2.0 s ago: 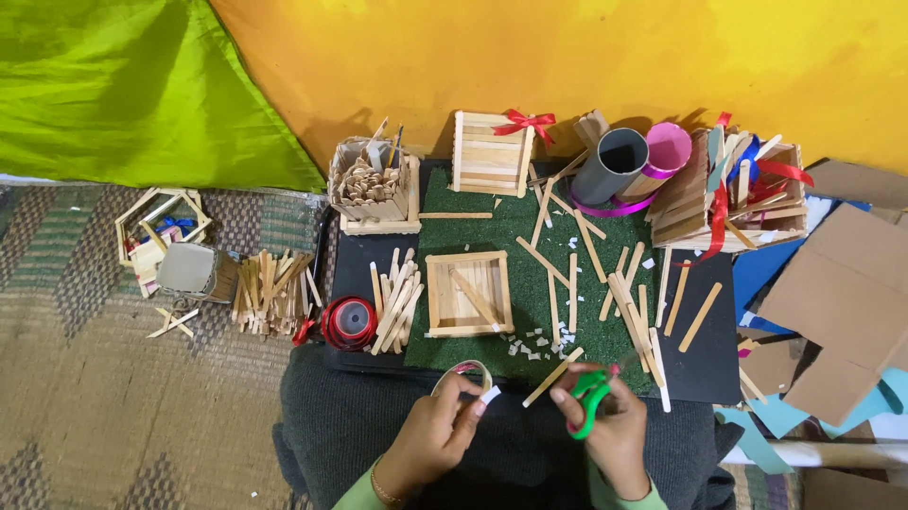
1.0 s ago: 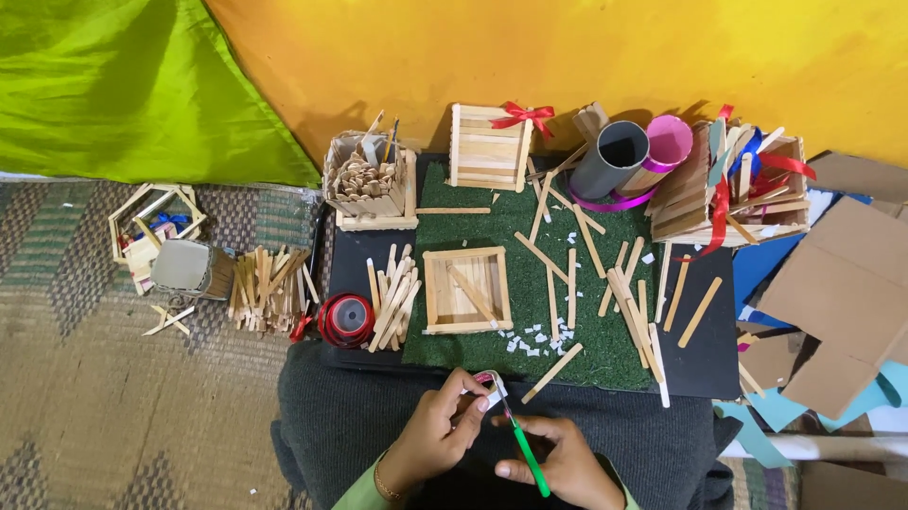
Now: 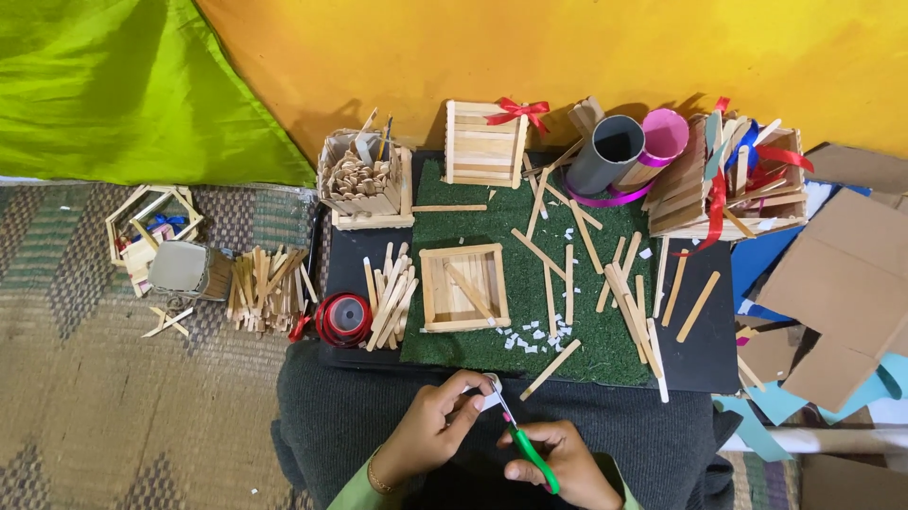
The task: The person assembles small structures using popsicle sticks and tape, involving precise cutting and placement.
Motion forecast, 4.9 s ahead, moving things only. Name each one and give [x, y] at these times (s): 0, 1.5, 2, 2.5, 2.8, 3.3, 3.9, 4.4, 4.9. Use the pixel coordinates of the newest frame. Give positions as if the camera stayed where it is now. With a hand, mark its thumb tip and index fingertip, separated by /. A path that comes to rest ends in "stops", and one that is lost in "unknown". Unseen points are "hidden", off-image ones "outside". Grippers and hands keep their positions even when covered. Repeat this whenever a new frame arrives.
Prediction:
green-handled scissors: [522, 439] [525, 437] [556, 426] [545, 424] [546, 428] [624, 391] [622, 386] [611, 413] [587, 431]
roll of white tape: [481, 392] [471, 372] [462, 378] [481, 395] [484, 398] [488, 392] [478, 408] [440, 420] [451, 431]
wooden popsicle stick: [550, 370] [550, 370] [550, 370] [550, 370] [550, 370] [550, 369] [533, 398] [513, 436] [476, 438]
left hand: [480, 405]/[488, 397] [478, 409]/[486, 360] [486, 415]/[473, 354] [508, 426]/[491, 374] [510, 432]/[494, 377] [518, 410]/[494, 373] [502, 433]/[486, 390] [467, 444]/[446, 393] [481, 448]/[443, 409]
right hand: [504, 472]/[501, 455] [520, 470]/[520, 410] [523, 438]/[529, 400] [518, 440]/[528, 405] [522, 447]/[527, 418] [589, 400]/[603, 365] [583, 387]/[608, 354] [568, 428]/[584, 374] [538, 439]/[570, 390]

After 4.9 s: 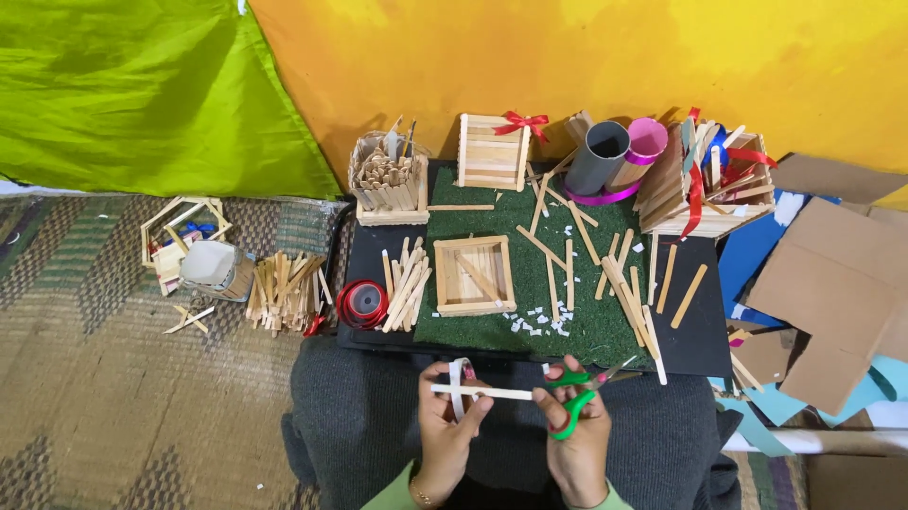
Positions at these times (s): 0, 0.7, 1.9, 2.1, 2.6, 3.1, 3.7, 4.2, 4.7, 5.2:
green-handled scissors: [582, 392] [562, 408] [561, 414] [552, 413] [539, 408] [554, 409] [550, 411] [550, 406] [524, 458] [521, 469]
roll of white tape: [460, 388] [456, 391] [462, 393] [462, 391] [451, 387] [445, 384] [459, 394] [451, 386] [428, 367] [442, 367]
wooden popsicle stick: [482, 391] [479, 411] [484, 422] [480, 417] [465, 407] [469, 404] [482, 422] [470, 403] [448, 386] [462, 389]
left hand: [486, 402]/[453, 370] [490, 416]/[450, 386] [494, 425]/[459, 389] [489, 422]/[455, 382] [472, 412]/[439, 369] [478, 409]/[442, 373] [490, 428]/[460, 388] [478, 410]/[444, 374] [453, 391]/[426, 349] [467, 397]/[442, 348]
right hand: [538, 399]/[566, 359] [523, 421]/[536, 396] [525, 420]/[541, 399] [517, 420]/[531, 399] [505, 422]/[522, 388] [518, 419]/[528, 398] [514, 421]/[527, 402] [512, 425]/[521, 401] [506, 501]/[495, 453] [506, 507]/[493, 473]

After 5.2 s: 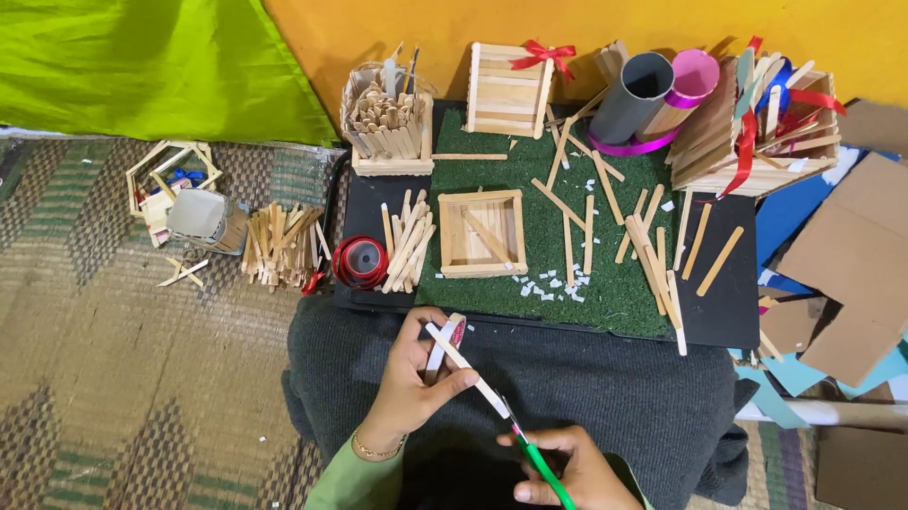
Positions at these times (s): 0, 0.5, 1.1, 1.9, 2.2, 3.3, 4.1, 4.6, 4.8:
roll of white tape: [444, 344] [452, 343] [460, 348] [460, 351] [463, 349] [462, 348] [465, 347] stops
wooden popsicle stick: [467, 370] [473, 369] [478, 378] [481, 381] [485, 379] [485, 375] [483, 377] [490, 374] [490, 373]
left hand: [472, 378]/[445, 324] [476, 377]/[453, 323] [484, 389]/[464, 328] [486, 391]/[468, 329] [491, 388]/[467, 326] [490, 385]/[468, 322] [489, 385]/[467, 327] [496, 384]/[476, 324] [496, 383]/[478, 322]
right hand: [512, 493]/[499, 452] [516, 495]/[506, 466] [512, 500]/[509, 472] [514, 500]/[501, 468] [514, 503]/[508, 471] [520, 506]/[507, 474] [521, 505]/[507, 462] [519, 506]/[509, 476] [515, 506]/[510, 477]

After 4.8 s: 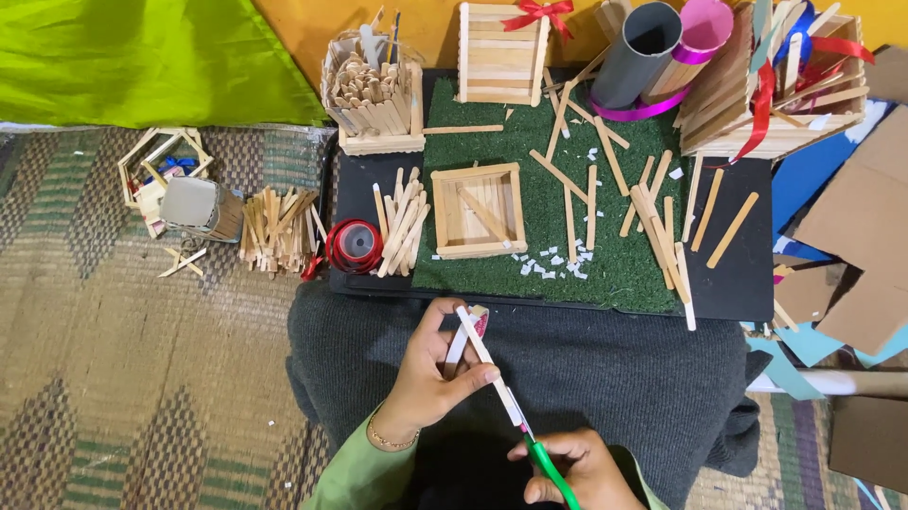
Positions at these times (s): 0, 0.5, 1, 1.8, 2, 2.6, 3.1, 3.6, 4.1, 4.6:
green-handled scissors: [536, 449] [536, 454] [539, 451] [541, 453] [542, 452] [539, 454] [541, 443] [564, 424] [633, 298] [546, 304]
roll of white tape: [467, 337] [470, 341] [472, 342] [481, 352] [481, 352] [483, 357] [485, 356] [471, 342] [408, 309] [412, 310]
wooden popsicle stick: [488, 366] [488, 374] [494, 372] [504, 385] [503, 384] [505, 395] [507, 391] [493, 372] [444, 303] [461, 306]
left hand: [494, 376]/[473, 311] [493, 384]/[472, 322] [499, 382]/[481, 321] [507, 395]/[490, 336] [507, 394]/[490, 333] [509, 407]/[493, 342] [510, 404]/[496, 342] [497, 382]/[475, 320] [450, 312]/[404, 286] [457, 315]/[410, 287]
right hand: [519, 496]/[515, 465] [521, 488]/[505, 461] [521, 495]/[516, 465] [519, 496]/[513, 460] [519, 495]/[518, 465] [518, 501]/[508, 464] [519, 483]/[515, 453] [530, 455]/[534, 422] [605, 329]/[650, 279] [515, 326]/[520, 303]

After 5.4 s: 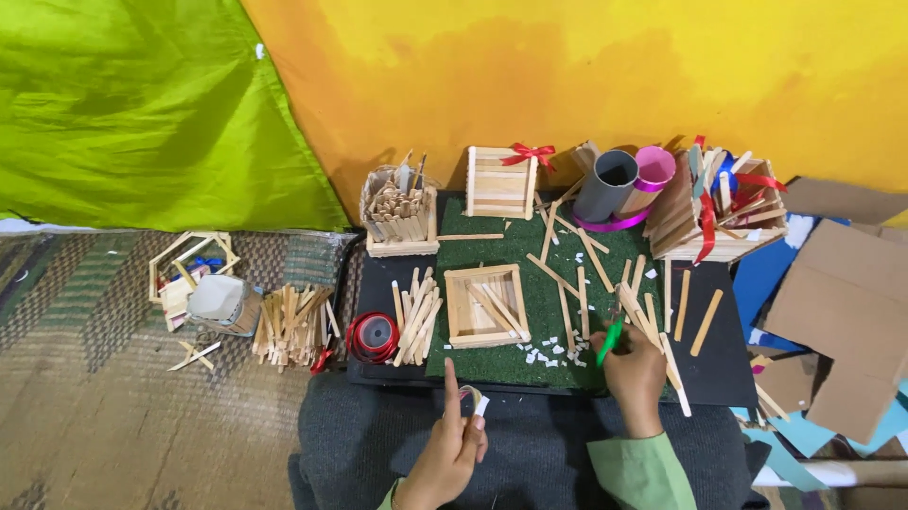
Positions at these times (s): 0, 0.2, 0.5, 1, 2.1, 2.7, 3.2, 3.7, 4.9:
green-handled scissors: [611, 336] [613, 333] [622, 332] [615, 372] [519, 493] [612, 388] [701, 351] [622, 283] [566, 409]
roll of white tape: [471, 402] [478, 405] [474, 408] [477, 408] [505, 421] [421, 405] [417, 406] [418, 409] [481, 407]
wooden popsicle stick: [583, 303] [583, 303] [597, 299] [569, 369] [572, 362] [568, 366] [673, 307] hidden [665, 305]
wooden popsicle stick: [594, 261] [594, 261] [594, 261] [594, 261] [594, 261] [594, 261] [594, 261] [602, 260] [503, 383]
left hand: [478, 415]/[447, 361] [485, 424]/[481, 401] [481, 429]/[482, 419] [478, 419]/[477, 412] [500, 432]/[497, 409] [422, 404]/[406, 390] [416, 403]/[401, 391] [402, 402]/[402, 393] [514, 431]/[475, 398]
right hand: [594, 341]/[609, 331] [595, 334]/[621, 330] [603, 336]/[618, 325] [603, 390]/[599, 363] outside/[497, 507] [607, 396]/[618, 366] [691, 353]/[721, 341] [624, 285]/[637, 267] [525, 433]/[533, 410]

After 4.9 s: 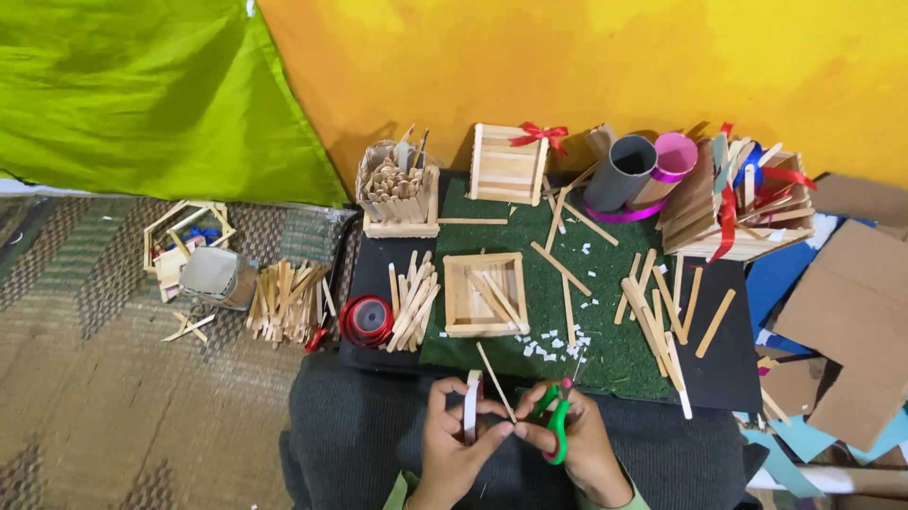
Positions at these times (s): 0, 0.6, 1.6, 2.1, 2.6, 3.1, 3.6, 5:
green-handled scissors: [560, 408] [560, 406] [607, 383] [618, 383] [618, 390] [633, 395] [643, 399] [703, 310]
roll of white tape: [472, 404] [476, 402] [448, 394] [462, 398] [489, 397] [495, 391] [499, 383] [418, 389]
wooden popsicle stick: [495, 381] [502, 376] [481, 373] [495, 378] [528, 386] [535, 384] [538, 381] hidden
wooden popsicle stick: hidden [509, 393] [549, 342] [565, 340] [590, 346] [595, 353] stops
left hand: [506, 430]/[466, 395] [503, 420]/[473, 385] [482, 405]/[449, 379] [494, 408]/[464, 383] [518, 414]/[497, 388] [523, 411]/[502, 385] [523, 400]/[502, 378] [430, 381]/[415, 374]
right hand: [517, 432]/[526, 408] [519, 430]/[525, 410] [570, 385]/[584, 373] [588, 379]/[607, 374] [589, 386]/[605, 383] [605, 390]/[619, 380] [610, 396]/[621, 382] [686, 310]/[703, 293]

